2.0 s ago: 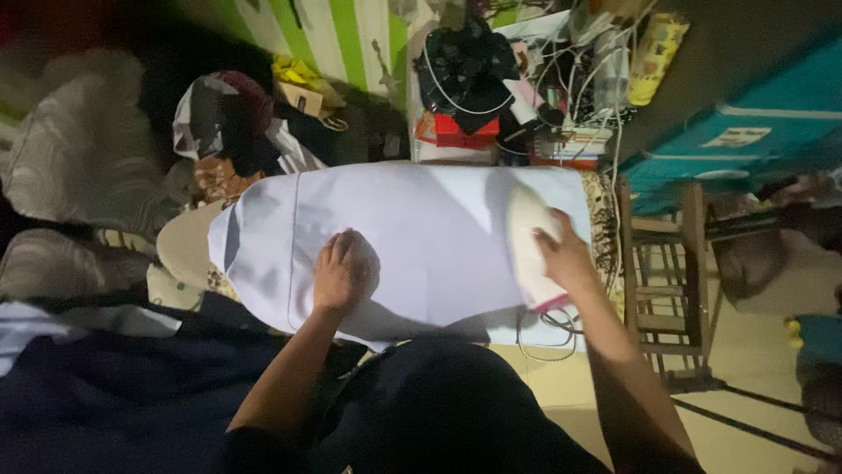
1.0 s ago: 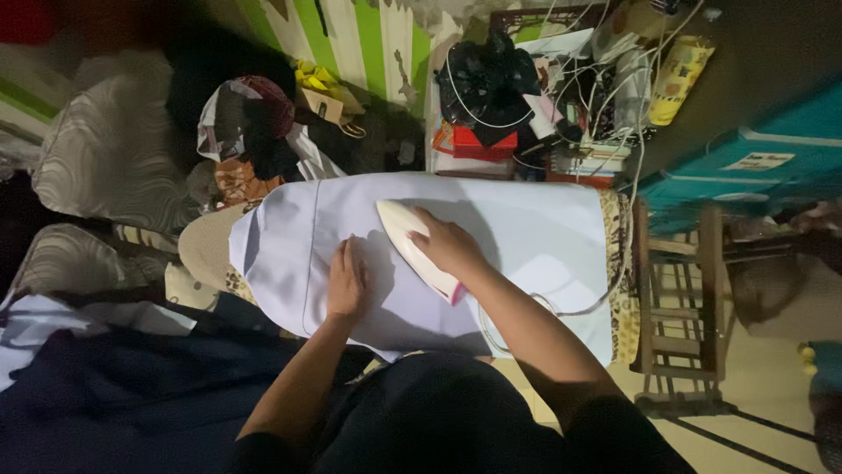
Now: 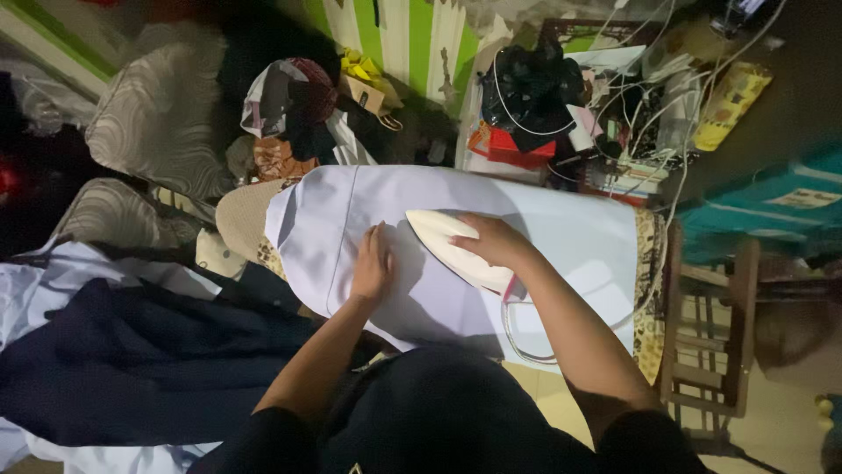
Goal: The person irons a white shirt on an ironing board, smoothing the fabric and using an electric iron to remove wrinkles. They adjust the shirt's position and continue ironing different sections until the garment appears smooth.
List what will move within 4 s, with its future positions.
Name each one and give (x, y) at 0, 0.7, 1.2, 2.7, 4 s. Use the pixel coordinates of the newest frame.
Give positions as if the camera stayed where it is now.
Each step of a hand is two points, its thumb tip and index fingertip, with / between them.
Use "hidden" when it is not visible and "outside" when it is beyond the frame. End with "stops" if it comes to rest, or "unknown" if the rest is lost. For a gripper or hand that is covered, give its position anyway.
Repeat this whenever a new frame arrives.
white and pink electric iron: (460, 250) (423, 239) (392, 216) (601, 267) (608, 298)
white shirt: (454, 266) (454, 266) (456, 256) (437, 261) (449, 268)
left hand: (389, 250)/(381, 223) (304, 198)/(302, 192) (312, 203)/(306, 203) (309, 206)/(287, 205) (505, 287)/(499, 242)
right hand: (450, 242)/(458, 219) (415, 233)/(419, 207) (380, 206)/(387, 183) (608, 238)/(625, 238) (613, 284)/(631, 279)

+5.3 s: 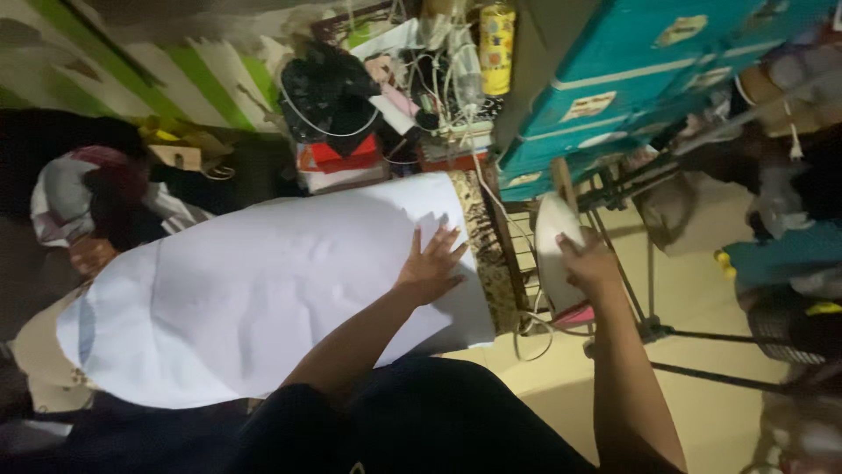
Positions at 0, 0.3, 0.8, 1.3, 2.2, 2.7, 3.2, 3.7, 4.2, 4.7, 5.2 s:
white and pink electric iron: (563, 259) (570, 261) (619, 217) (550, 251) (527, 226) stops
white shirt: (276, 290) (276, 290) (276, 290) (276, 290) (298, 278) (296, 271) (285, 275) (271, 312) (295, 322) (297, 286) (297, 290)
left hand: (461, 280)/(462, 243) (474, 293)/(473, 257) (547, 387)/(557, 360) (529, 373)/(525, 350) (115, 339)/(82, 355) (118, 338)/(121, 352) (97, 338)/(110, 340) (50, 432)/(64, 433) (109, 436)/(97, 439) (135, 329)/(130, 328) (124, 331)/(117, 332)
right hand: (563, 233)/(571, 237) (583, 237)/(583, 238) (668, 208)/(650, 208) (546, 228)/(565, 220) (478, 278)/(493, 269) (466, 273)/(484, 257) (462, 248)/(481, 256) (499, 308)/(501, 319) (485, 329)/(501, 336) (451, 214)/(454, 199) (441, 206)/(456, 203)

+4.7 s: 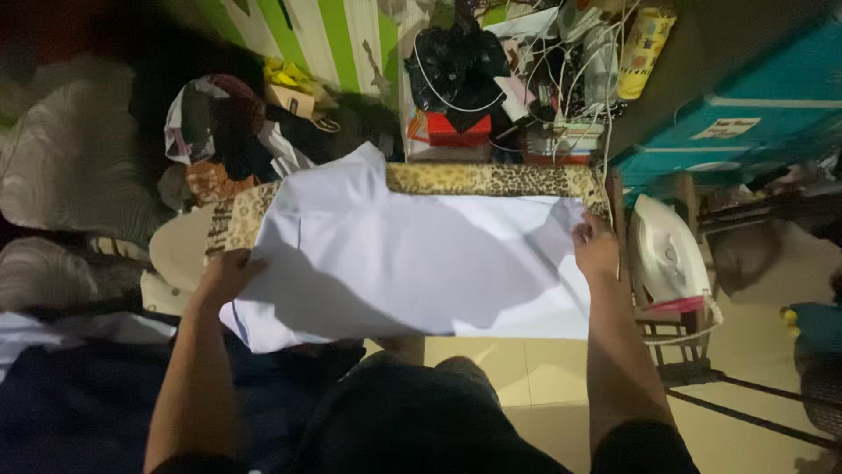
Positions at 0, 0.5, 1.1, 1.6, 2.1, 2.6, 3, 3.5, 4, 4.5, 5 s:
white and pink electric iron: (668, 257) (668, 257) (668, 257) (668, 257) (668, 257) (668, 257) (668, 257) (668, 276) (572, 273) (573, 268) (567, 232)
white shirt: (410, 261) (406, 265) (406, 264) (409, 266) (405, 265) (391, 269) stops
left hand: (263, 263)/(255, 261) (252, 263)/(243, 262) (398, 204)/(403, 189) (383, 199)/(386, 191) (399, 220)/(410, 190) (480, 265)/(466, 218) (481, 268)/(469, 223) (481, 267)/(469, 221) (481, 267)/(468, 223) (480, 265)/(467, 221) (474, 266)/(464, 222)
right hand: (576, 228)/(583, 213) (561, 217)/(578, 217) (564, 203)/(569, 203) (564, 194)/(571, 198) (575, 193)/(593, 189) (544, 239)/(570, 210) (674, 281)/(715, 281) (668, 268)/(694, 261) (576, 261)/(595, 255) (570, 254)/(595, 245) (569, 210)/(596, 201)

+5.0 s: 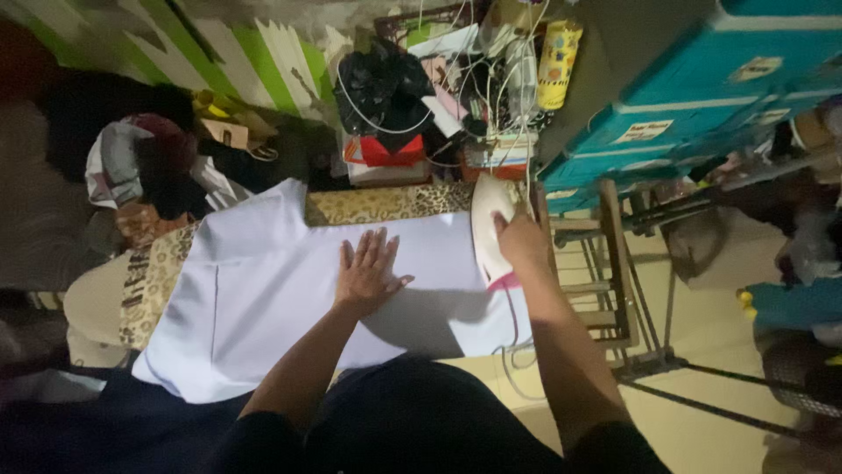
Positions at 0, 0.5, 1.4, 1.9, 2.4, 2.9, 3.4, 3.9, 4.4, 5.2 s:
white and pink electric iron: (496, 233) (484, 283) (442, 292) (433, 239) (401, 261) (363, 274) (330, 297) (250, 303) (219, 315) (246, 315)
left hand: (409, 279)/(394, 237) (388, 274)/(370, 230) (378, 263)/(361, 219) (373, 268)/(357, 225) (346, 286)/(325, 248) (189, 297)/(169, 289) (159, 356)/(154, 350) (157, 354)/(155, 352) (143, 349)/(153, 345) (143, 351)/(143, 343)
right hand: (495, 212)/(521, 198) (485, 270)/(505, 259) (440, 275)/(459, 265) (428, 223)/(448, 211) (393, 246)/(410, 228) (354, 268)/(363, 238) (323, 302)/(321, 273) (230, 313)/(228, 285) (195, 319)/(192, 293) (223, 324)/(225, 293)

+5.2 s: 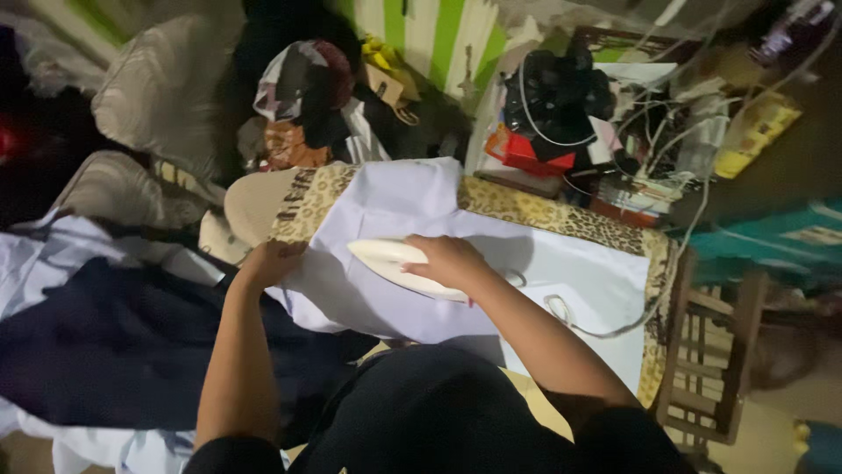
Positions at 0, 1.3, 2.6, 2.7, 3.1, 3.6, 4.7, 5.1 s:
white and pink electric iron: (412, 269) (631, 305) (738, 352) (741, 349) (731, 350) (803, 375) (722, 348) (733, 340)
white shirt: (454, 279) (470, 290) (470, 290) (470, 290) (470, 290) (470, 290) (470, 290) (477, 281)
left hand: (302, 258)/(299, 250) (505, 301)/(503, 252) (505, 288)/(496, 250) (508, 288)/(501, 249) (527, 299)/(524, 284) outside/(737, 467) (563, 336)/(569, 320) (347, 209)/(329, 190)
right hand: (404, 271)/(408, 243) (649, 292)/(675, 294) (764, 333)/(785, 334) (765, 332)/(786, 332) (763, 329)/(766, 336) outside (733, 337)/(773, 335) (524, 250)/(531, 241)

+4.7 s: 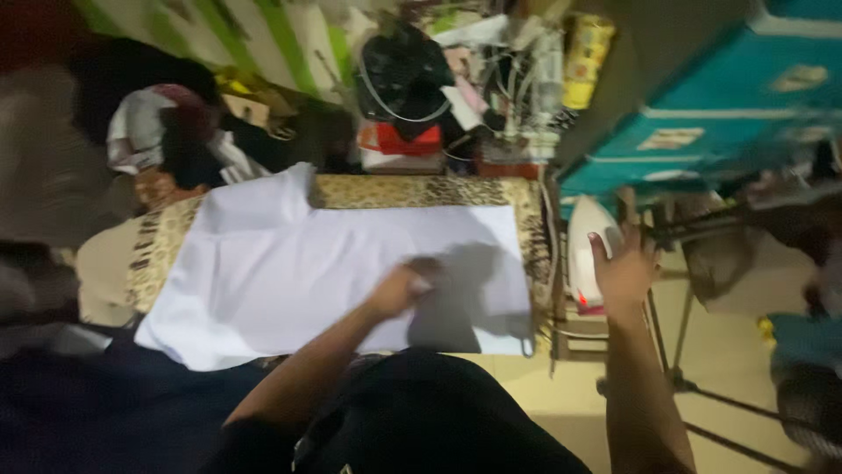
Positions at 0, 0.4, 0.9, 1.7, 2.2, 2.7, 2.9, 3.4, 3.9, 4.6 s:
left hand: (435, 289)/(440, 273) (195, 234)/(172, 222) (213, 227)/(216, 229) (301, 222)/(280, 185) (303, 221)/(276, 182) (303, 224)/(273, 184) (301, 222)/(272, 182) (265, 197)/(241, 179) (255, 199)/(252, 196) (332, 209)/(336, 194)
right hand: (587, 240)/(621, 226) (378, 220)/(387, 211) (321, 210)/(337, 213) (317, 243)/(314, 213) (327, 210)/(332, 190) (313, 210)/(323, 198) (318, 207)/(330, 198) (322, 205)/(336, 174) (327, 234)/(334, 230) (340, 237)/(338, 230)

